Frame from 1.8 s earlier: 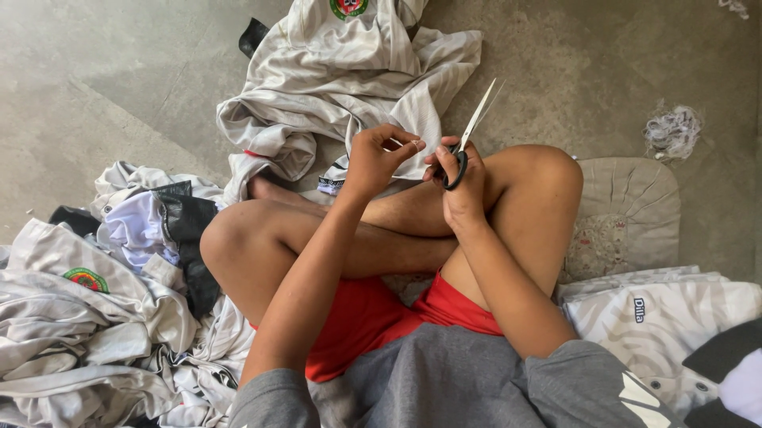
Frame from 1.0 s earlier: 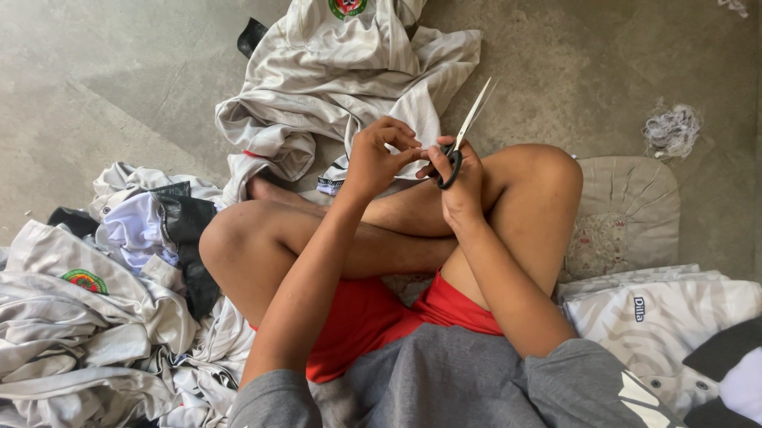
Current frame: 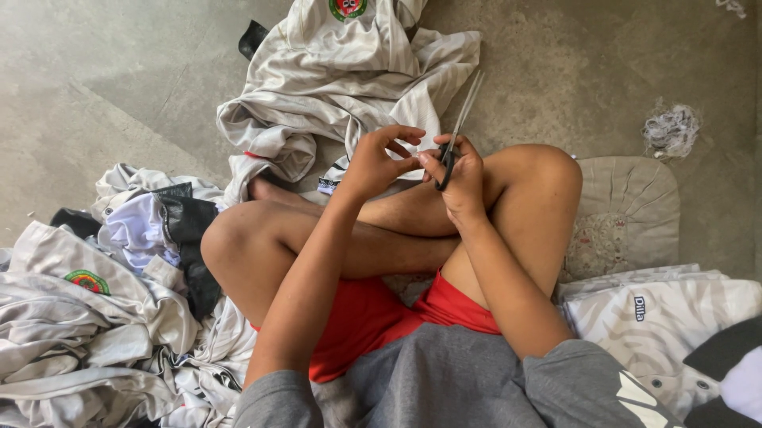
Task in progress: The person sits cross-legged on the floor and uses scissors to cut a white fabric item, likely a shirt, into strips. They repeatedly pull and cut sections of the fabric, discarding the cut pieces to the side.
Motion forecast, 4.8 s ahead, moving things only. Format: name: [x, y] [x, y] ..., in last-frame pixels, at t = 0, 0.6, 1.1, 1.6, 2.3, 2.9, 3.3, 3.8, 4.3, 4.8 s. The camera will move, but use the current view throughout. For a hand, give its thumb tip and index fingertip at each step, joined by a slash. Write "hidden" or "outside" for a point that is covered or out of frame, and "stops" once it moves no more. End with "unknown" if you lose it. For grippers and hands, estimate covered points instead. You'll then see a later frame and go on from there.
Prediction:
black-handled scissors: [454, 140] [465, 138] [462, 138] [460, 137] [458, 137] [458, 138] [514, 129] [743, 136] [716, 148] [607, 70]
left hand: [422, 166]/[423, 136] [417, 158]/[420, 145] [423, 156]/[426, 148] [416, 142]/[413, 141] [417, 150]/[418, 139] [420, 158]/[425, 142] [471, 145]/[480, 144] [590, 201]/[589, 203] [568, 199]/[584, 168] [581, 145]/[596, 114]
right hand: [422, 155]/[438, 140] [434, 148]/[449, 134] [432, 147]/[446, 134] [432, 145]/[442, 136] [428, 146]/[441, 135] [426, 148]/[440, 135] [478, 148]/[495, 129] [714, 128]/[731, 129] [695, 138]/[710, 140] [581, 61]/[602, 52]

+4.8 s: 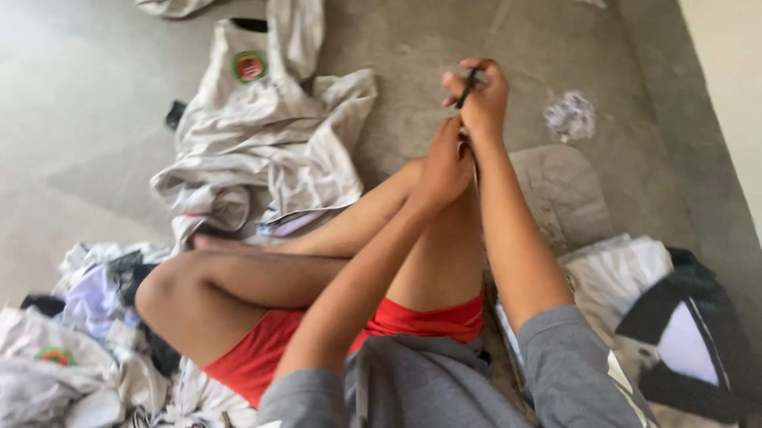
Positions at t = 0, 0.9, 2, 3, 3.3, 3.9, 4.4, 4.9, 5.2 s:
black-handled scissors: [473, 77] [364, 108] [323, 152] [327, 134] [340, 130] [324, 163] [329, 143] [336, 143] [342, 148]
white shirt with round logo: [264, 128] [257, 132] [248, 135] [242, 133] [235, 133] [244, 133] [240, 133] stops
left hand: [466, 145]/[470, 116] [313, 211]/[304, 201] [283, 164]/[299, 169] [252, 166]/[251, 158] [306, 178]/[298, 185] [269, 162]/[283, 162] [267, 161]/[283, 172] [270, 161]/[277, 169] [302, 175]/[304, 175]
right hand: [447, 74]/[464, 63] [341, 127]/[356, 112] [304, 170]/[313, 151] [323, 148]/[320, 131] [318, 148]/[328, 131] [307, 184]/[309, 155] [318, 171]/[321, 149] [309, 156]/[323, 132] [324, 154]/[330, 136]

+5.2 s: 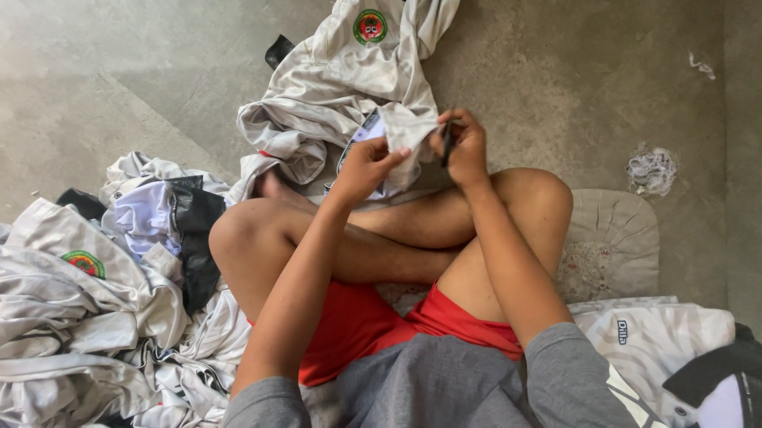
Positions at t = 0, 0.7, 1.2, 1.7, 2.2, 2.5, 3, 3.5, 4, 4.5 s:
black-handled scissors: [448, 136] [470, 125] [418, 144] [419, 139] [412, 141] [412, 138] [414, 171] [407, 174] [411, 165] [416, 158]
left hand: [412, 151]/[408, 151] [401, 151]/[404, 164] [386, 134]/[394, 146] [404, 151]/[400, 134] [394, 140]/[395, 140] [387, 136]/[387, 138] [374, 117]/[376, 119] [373, 118]/[377, 123] [386, 132]/[391, 132] [399, 147]/[404, 148]
right hand: [427, 135]/[439, 120] [451, 120]/[464, 111] [402, 154]/[415, 143] [406, 149]/[417, 136] [403, 152]/[412, 138] [402, 153]/[411, 139] [402, 182]/[392, 183] [399, 187]/[387, 193] [406, 176]/[393, 178] [418, 160]/[397, 171]

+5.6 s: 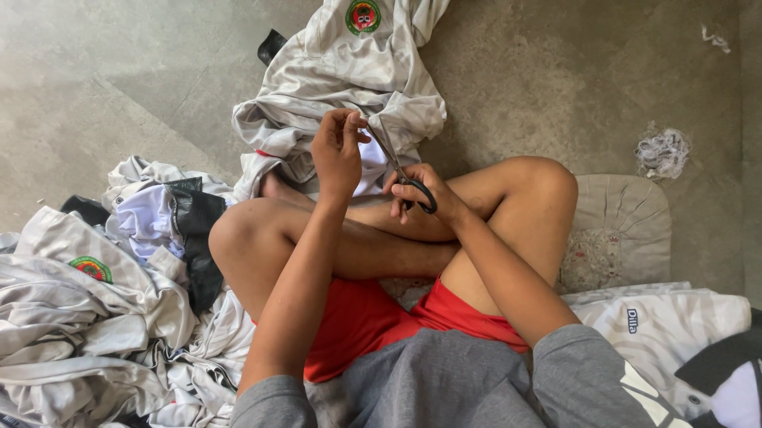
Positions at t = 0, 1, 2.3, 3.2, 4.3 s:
black-handled scissors: [400, 174] [413, 154] [389, 161] [461, 126] [449, 132]
left hand: [352, 113]/[358, 117] [388, 131]/[393, 137] [384, 185]/[383, 183] [395, 138]/[394, 139] [406, 152]/[406, 138]
right hand: [392, 188]/[384, 189] [405, 158]/[396, 164] [405, 178]/[398, 164] [422, 145]/[444, 129] [414, 151]/[431, 132]

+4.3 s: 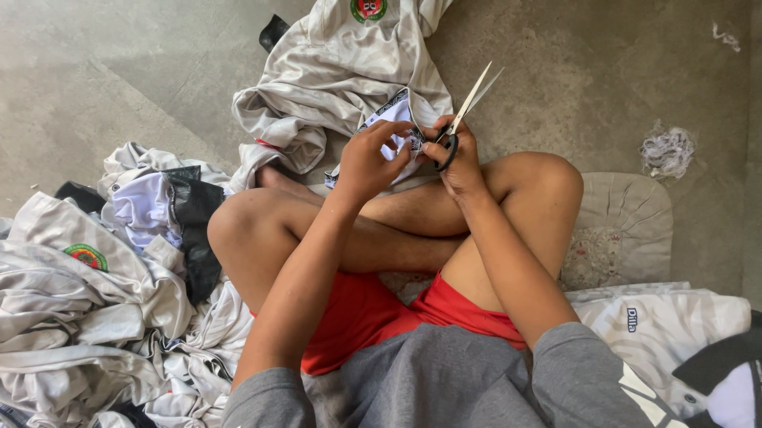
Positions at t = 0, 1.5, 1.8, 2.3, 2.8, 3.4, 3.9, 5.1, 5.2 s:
black-handled scissors: [455, 125] [448, 133] [457, 127] [444, 131] [457, 127] [455, 127] [460, 126] [412, 161] [416, 157]
left hand: [411, 144]/[412, 130] [410, 139]/[404, 136] [387, 123]/[385, 124] [410, 140]/[413, 131] [388, 126]/[389, 121] [399, 140]/[403, 133] [389, 126]/[395, 125] [383, 118]/[388, 118] [391, 125]/[393, 126]
right hand: [419, 144]/[436, 124] [406, 144]/[432, 138] [423, 137]/[444, 131] [413, 145]/[430, 137] [421, 135]/[441, 130] [419, 135]/[439, 130] [428, 126]/[446, 124] [395, 170]/[395, 176] [400, 166]/[398, 173]

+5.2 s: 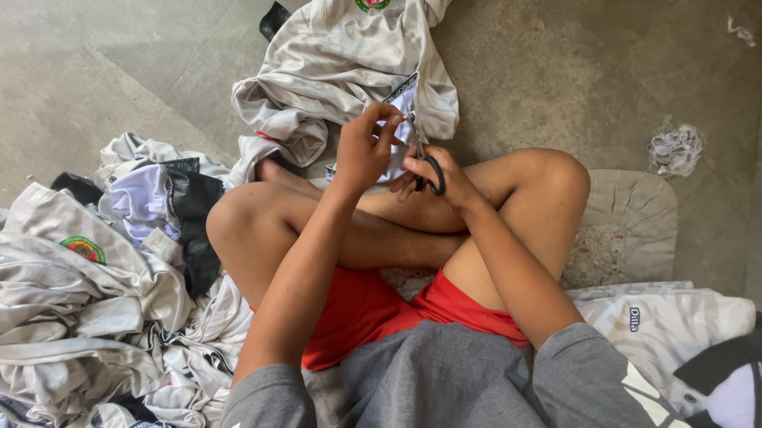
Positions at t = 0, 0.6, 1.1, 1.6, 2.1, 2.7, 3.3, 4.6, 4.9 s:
black-handled scissors: [420, 151] [423, 149] [425, 144] [427, 143] [430, 138] [406, 159] [410, 155] [424, 142] [425, 142]
left hand: [394, 117]/[397, 118] [406, 125]/[409, 125] [402, 122]/[406, 124] [396, 115]/[403, 117] [385, 106]/[390, 110] [366, 95]/[369, 98] [374, 98]/[379, 99] [397, 117]/[400, 120] [391, 110]/[395, 113]
right hand: [404, 160]/[401, 166] [400, 160]/[403, 152] [413, 146]/[402, 155] [413, 145]/[406, 152] [416, 145]/[407, 146] [391, 185]/[390, 180] [395, 169]/[393, 172] [407, 156]/[400, 148] [408, 158]/[401, 148]

